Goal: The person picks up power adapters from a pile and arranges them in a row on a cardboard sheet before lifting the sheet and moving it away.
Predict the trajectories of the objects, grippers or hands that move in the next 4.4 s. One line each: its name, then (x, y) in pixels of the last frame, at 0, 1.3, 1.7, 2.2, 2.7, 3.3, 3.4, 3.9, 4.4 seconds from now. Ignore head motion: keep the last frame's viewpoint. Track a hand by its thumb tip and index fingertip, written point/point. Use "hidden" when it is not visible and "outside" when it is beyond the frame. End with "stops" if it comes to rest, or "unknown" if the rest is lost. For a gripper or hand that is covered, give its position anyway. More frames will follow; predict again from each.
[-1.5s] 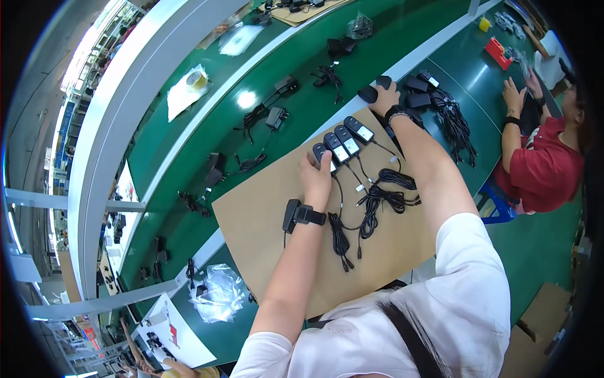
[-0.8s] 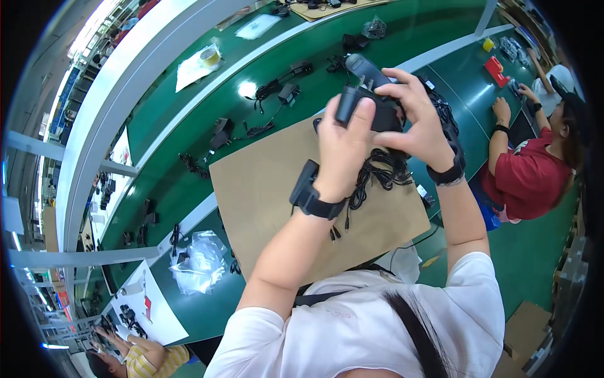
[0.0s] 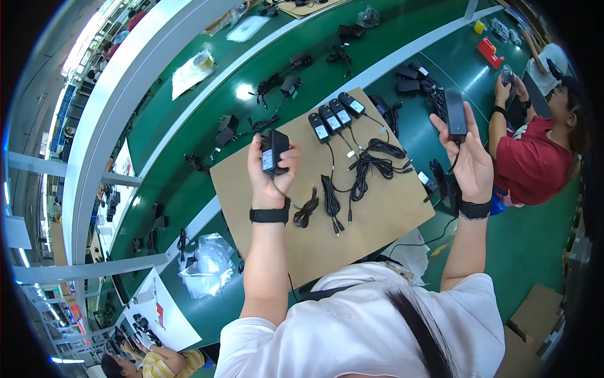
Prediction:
black power adapter: (455, 113) (304, 131) stops
black power adapter: (274, 153) (301, 158) (249, 171) (291, 144) stops
black power adapter: hidden (377, 100) (382, 102) (411, 86) (394, 98) (271, 166) (266, 168) (260, 154) (278, 153)
left hand: (256, 137)/(283, 138) (301, 148)/(308, 144) (237, 156)/(259, 161) (279, 136)/(287, 142) (282, 142)/(287, 147) (270, 182)/(274, 180) (273, 178)/(278, 179) (253, 158)/(269, 163) (280, 156)/(280, 166)
right hand: (471, 129)/(460, 102) (315, 180)/(315, 134) (382, 109)/(383, 90) (404, 89)/(410, 75) (392, 92)/(385, 64) (294, 180)/(282, 158) (286, 196)/(272, 174) (332, 141)/(327, 135) (413, 99)/(407, 81)

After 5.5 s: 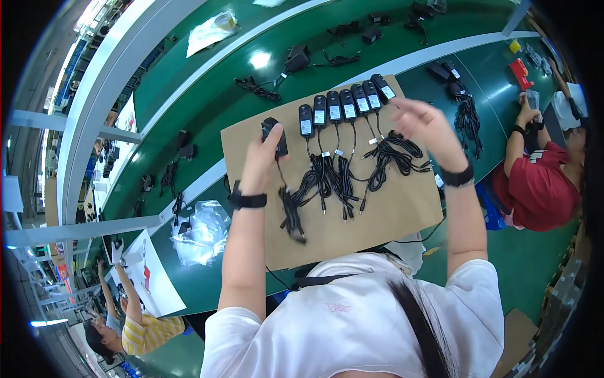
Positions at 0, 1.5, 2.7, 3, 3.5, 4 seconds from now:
black power adapter: (274, 138) hidden (288, 130) stops
black power adapter: hidden (305, 160) (275, 132) (273, 132) (272, 139) (275, 137)
black power adapter: hidden (329, 110) (392, 89) (388, 106) stops
left hand: (278, 125)/(282, 132) (314, 139)/(279, 107) (281, 126)/(270, 121) (281, 125)/(268, 120) (267, 133)/(253, 130) (226, 175)/(213, 170)
right hand: (404, 117)/(395, 100) (333, 190)/(331, 150) (390, 95)/(395, 83) (386, 114)/(393, 98) (405, 99)/(404, 96) (454, 119)/(446, 107)

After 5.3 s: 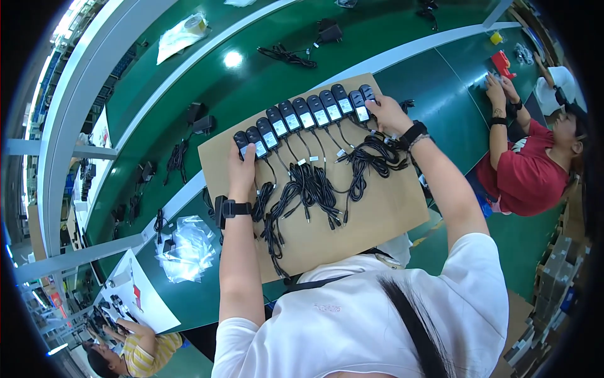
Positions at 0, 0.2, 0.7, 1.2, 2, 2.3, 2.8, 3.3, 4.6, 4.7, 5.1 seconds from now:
black power adapter: (369, 97) (371, 101) (373, 107) (383, 106) (380, 116) (391, 79) (371, 94) stops
black power adapter: (194, 112) (194, 112) (194, 112) (194, 112) (194, 112) (194, 112) (194, 112) (226, 88) (389, 81) (397, 84) (384, 83)
black power adapter: (204, 125) (204, 125) (204, 125) (204, 125) (204, 125) (204, 125) (204, 125) (204, 125) (204, 125) (204, 125) (230, 79)
left hand: (252, 144)/(237, 134) (250, 142)/(237, 134) (236, 144)/(226, 137) (210, 179)/(196, 172) (217, 202)/(200, 194) (218, 210)/(201, 203) (200, 121)/(190, 113) (209, 102)/(208, 105) (225, 101)/(220, 83) (245, 99)/(243, 74) (233, 86)/(225, 78)
right hand: (365, 101)/(367, 103) (367, 106)/(367, 110) (381, 106)/(379, 104) (413, 159)/(406, 129) (377, 110)/(389, 99) (381, 89)/(392, 71) (389, 80)/(385, 78) (442, 103)/(438, 98) (402, 82)/(395, 80) (410, 82)/(401, 84) (388, 101)/(401, 81)

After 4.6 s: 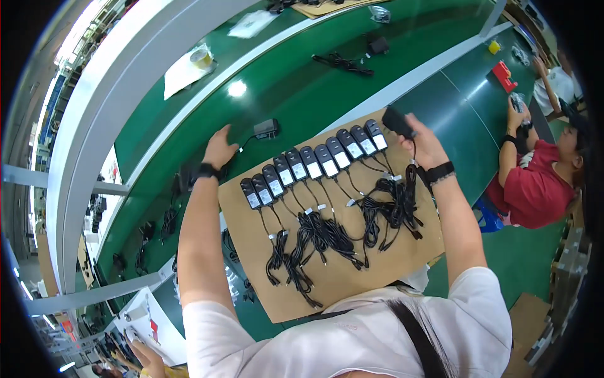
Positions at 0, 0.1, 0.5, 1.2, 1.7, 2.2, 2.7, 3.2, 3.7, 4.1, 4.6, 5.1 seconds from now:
black power adapter: (397, 123) (406, 125) (393, 127) (386, 135) (391, 139) (391, 139) (397, 130) (385, 126) (387, 118) (401, 130) (391, 128) (397, 125)
black power adapter: (266, 129) (266, 129) (242, 118) (229, 206) (243, 194) stops
black power adapter: hidden hidden hidden (192, 186) (192, 186) (207, 160) (143, 245) (263, 363) (237, 292) (243, 240) (240, 293) (212, 223)
black power adapter: hidden hidden hidden (178, 191) (178, 191) (191, 163) (133, 248) (231, 376) (211, 307) (215, 245) (225, 319) (195, 249)
left hand: (236, 144)/(230, 126) (255, 141)/(252, 115) (243, 128)/(234, 120) (226, 198)/(234, 194) (216, 185)/(211, 183) (221, 166)/(207, 151) (158, 236)/(132, 226) (215, 289)/(250, 275) (209, 246)/(227, 238) (221, 202)/(236, 197) (202, 275)/(229, 257) (182, 211)/(196, 203)
right hand: (410, 120)/(403, 117) (418, 118)/(409, 120) (398, 140)/(409, 118) (392, 140)/(391, 130) (409, 130)/(411, 118) (448, 158)/(447, 150) (397, 131)/(407, 122) (391, 129)/(391, 112) (408, 116)/(408, 108) (404, 136)/(410, 120) (390, 134)/(400, 124) (399, 136)/(396, 121)

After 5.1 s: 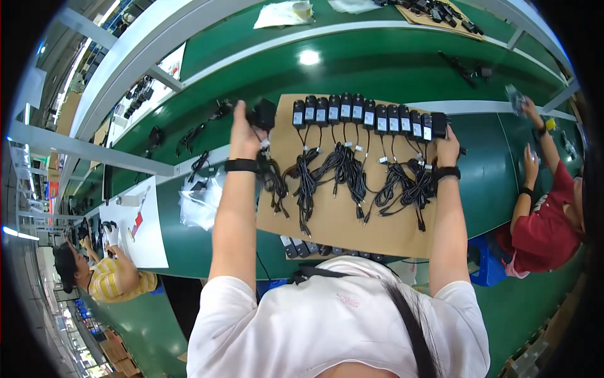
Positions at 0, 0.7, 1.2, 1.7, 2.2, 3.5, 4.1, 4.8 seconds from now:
black power adapter: (265, 113) (280, 116) hidden hidden hidden (284, 114) stops
black power adapter: (247, 115) (259, 108) (266, 108) (278, 106) (281, 107) (253, 106) (276, 106) (342, 217)
left hand: (238, 103)/(251, 105) (270, 111)/(262, 115) (278, 112)/(261, 111) (287, 118)/(266, 112) (290, 120)/(269, 112) (261, 112)/(258, 117) (285, 114)/(270, 112) (344, 236)/(336, 214)
right hand: (437, 135)/(439, 122) (435, 137)/(436, 129) (436, 140)/(436, 133) (435, 140)/(436, 135) (435, 139)/(436, 134) (438, 135)/(444, 130) (455, 144)/(459, 139) (336, 249)/(344, 196)

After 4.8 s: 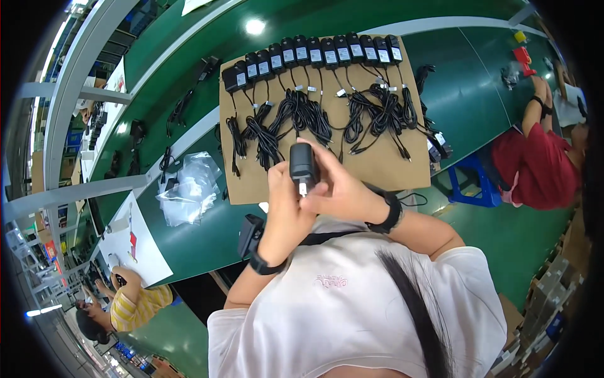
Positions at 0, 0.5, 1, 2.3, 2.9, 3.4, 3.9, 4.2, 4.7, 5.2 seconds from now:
black power adapter: (303, 165) (405, 101) (377, 159) (380, 163) stops
black power adapter: hidden hidden (212, 64) (235, 50) (242, 42) (198, 24) (329, 91) (371, 118) (351, 169) (357, 169)
black power adapter: hidden hidden hidden hidden (236, 43) (190, 34) (300, 95) (313, 139) (323, 176) (318, 182)
left hand: (317, 186)/(301, 164) (299, 91)/(281, 71) (270, 109)/(249, 92) (236, 62)/(229, 46) (241, 50)/(234, 37) (199, 37)/(187, 24) (302, 94)/(327, 81) (311, 145)/(336, 142) (335, 190)/(331, 175) (334, 196)/(321, 175)
right hand: (307, 204)/(305, 142) (380, 149)/(396, 65) (366, 171)/(377, 154) (441, 74)/(444, 68) (421, 65)/(422, 58) (429, 66)/(429, 60) (329, 40)/(297, 50) (364, 96)/(350, 84) (349, 156)/(354, 133) (375, 170)/(378, 152)

